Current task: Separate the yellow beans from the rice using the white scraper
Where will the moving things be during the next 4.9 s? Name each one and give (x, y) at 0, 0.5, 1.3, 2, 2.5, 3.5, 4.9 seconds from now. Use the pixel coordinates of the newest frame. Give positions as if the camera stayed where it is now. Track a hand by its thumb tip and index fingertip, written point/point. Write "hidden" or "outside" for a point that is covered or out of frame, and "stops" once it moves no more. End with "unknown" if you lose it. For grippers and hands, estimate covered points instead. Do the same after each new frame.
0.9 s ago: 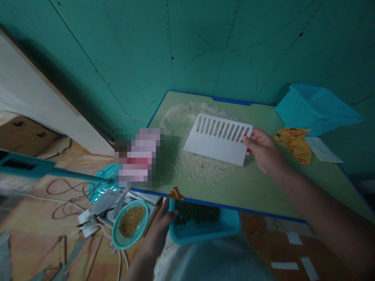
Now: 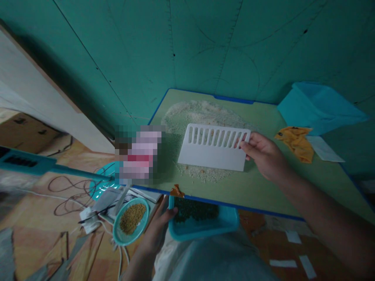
white slotted scraper: (215, 148) (213, 158) (231, 171) (252, 165) (247, 171) (243, 177) (273, 146)
pile of rice mixed with yellow beans: (204, 120) (204, 129) (207, 140) stops
right hand: (237, 144)/(237, 144) (236, 152)/(236, 152) (255, 165)/(253, 163) (277, 164)/(275, 160) (272, 167)/(270, 163) (268, 172)/(266, 167) (296, 152)/(298, 148)

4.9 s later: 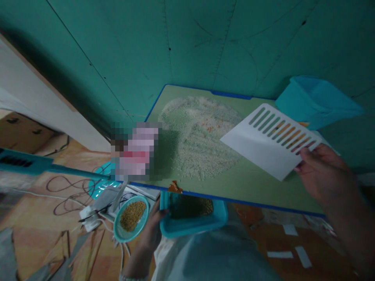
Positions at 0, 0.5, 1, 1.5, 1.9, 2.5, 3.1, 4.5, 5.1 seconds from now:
white slotted scraper: (271, 140) (266, 121) (228, 116) (225, 124) (221, 130) (218, 133) (216, 138) (214, 152) (216, 160)
pile of rice mixed with yellow beans: (202, 137) (202, 137) (204, 137) (204, 144) (203, 152) (202, 155) (202, 159) (204, 121) (206, 128)
right hand: (293, 145)/(296, 141) (284, 128)/(290, 126) (247, 116)/(249, 116) (245, 119)/(247, 121) (241, 125)/(243, 125) (239, 128)/(240, 128) (237, 134)/(237, 133) (238, 147)/(236, 146) (239, 153)/(237, 152)

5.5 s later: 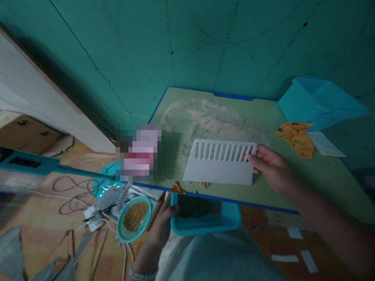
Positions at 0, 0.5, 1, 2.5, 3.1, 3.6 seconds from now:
white slotted scraper: (221, 162) (222, 167) (225, 170) (225, 174) (231, 166) (227, 170)
right hand: (244, 156)/(242, 155) (244, 160)/(242, 160) (249, 163)/(246, 162) (249, 166)/(245, 168) (255, 160)/(253, 161) (251, 165)/(249, 164)

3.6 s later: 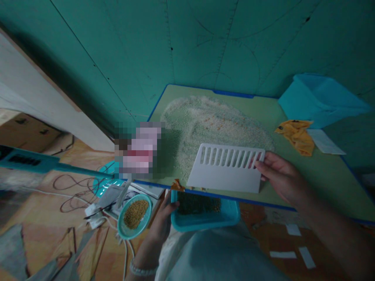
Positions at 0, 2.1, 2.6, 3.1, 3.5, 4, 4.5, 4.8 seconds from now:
white slotted scraper: (227, 168) (222, 108) (222, 125) (233, 134) (241, 130) (311, 151) (304, 162) (300, 168)
teal rectangular tub with beans: (205, 212) hidden hidden (209, 213) (210, 212) (224, 215) (244, 219) (246, 219)
pile of rice mixed with yellow beans: (206, 132) (209, 138) (207, 149) (205, 151) (208, 138) stops
right hand: (251, 162)/(249, 161) (237, 103)/(240, 104) (242, 119)/(244, 121) (254, 128)/(255, 129) (265, 130)/(265, 131) (337, 163)/(344, 160) unknown

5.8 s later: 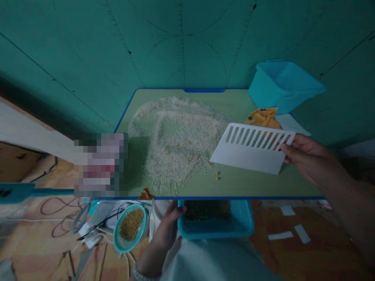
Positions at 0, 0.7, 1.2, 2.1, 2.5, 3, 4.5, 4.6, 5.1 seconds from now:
white slotted scraper: (253, 148) (244, 161) (243, 185) (227, 137) (224, 143) (226, 154) (249, 180) (249, 183) (239, 166)
teal rectangular tub with beans: (215, 219) (213, 219) (218, 221) (205, 219) (204, 218) (204, 219) (216, 219) (216, 220) (208, 218)
left hand: (186, 207)/(188, 195) (184, 208)/(186, 194) (187, 207)/(189, 195) (176, 210)/(178, 193) (175, 210)/(176, 192) (175, 209)/(177, 193) (184, 208)/(187, 196) (184, 208)/(187, 196) (178, 208)/(181, 194)
right hand: (276, 146)/(275, 144) (267, 155)/(264, 152) (269, 176)/(263, 173) (247, 137)/(249, 131) (244, 140)/(246, 136) (246, 149)/(246, 146) (273, 177)/(270, 171) (273, 178)/(270, 172) (261, 163)/(260, 158)

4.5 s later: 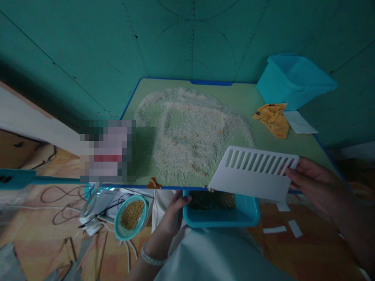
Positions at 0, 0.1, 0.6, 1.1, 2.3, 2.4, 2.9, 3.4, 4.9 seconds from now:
white slotted scraper: (255, 173) (255, 176) (247, 158) (245, 167) (233, 160) (234, 160) (233, 163) (238, 165) (234, 140)
teal rectangular tub with beans: (221, 209) (221, 210) (213, 208) (211, 207) (204, 206) stops
left hand: (190, 198)/(192, 187) (190, 198)/(192, 187) (184, 198)/(185, 185) (182, 197)/(184, 184) (176, 197)/(177, 182) stops
right hand: (281, 170)/(276, 165) (281, 170)/(277, 165) (271, 156)/(268, 151) (271, 162)/(268, 160) (257, 155)/(256, 150) (257, 155)/(256, 151) (256, 158)/(255, 154) (261, 161)/(259, 158) (256, 138)/(258, 136)

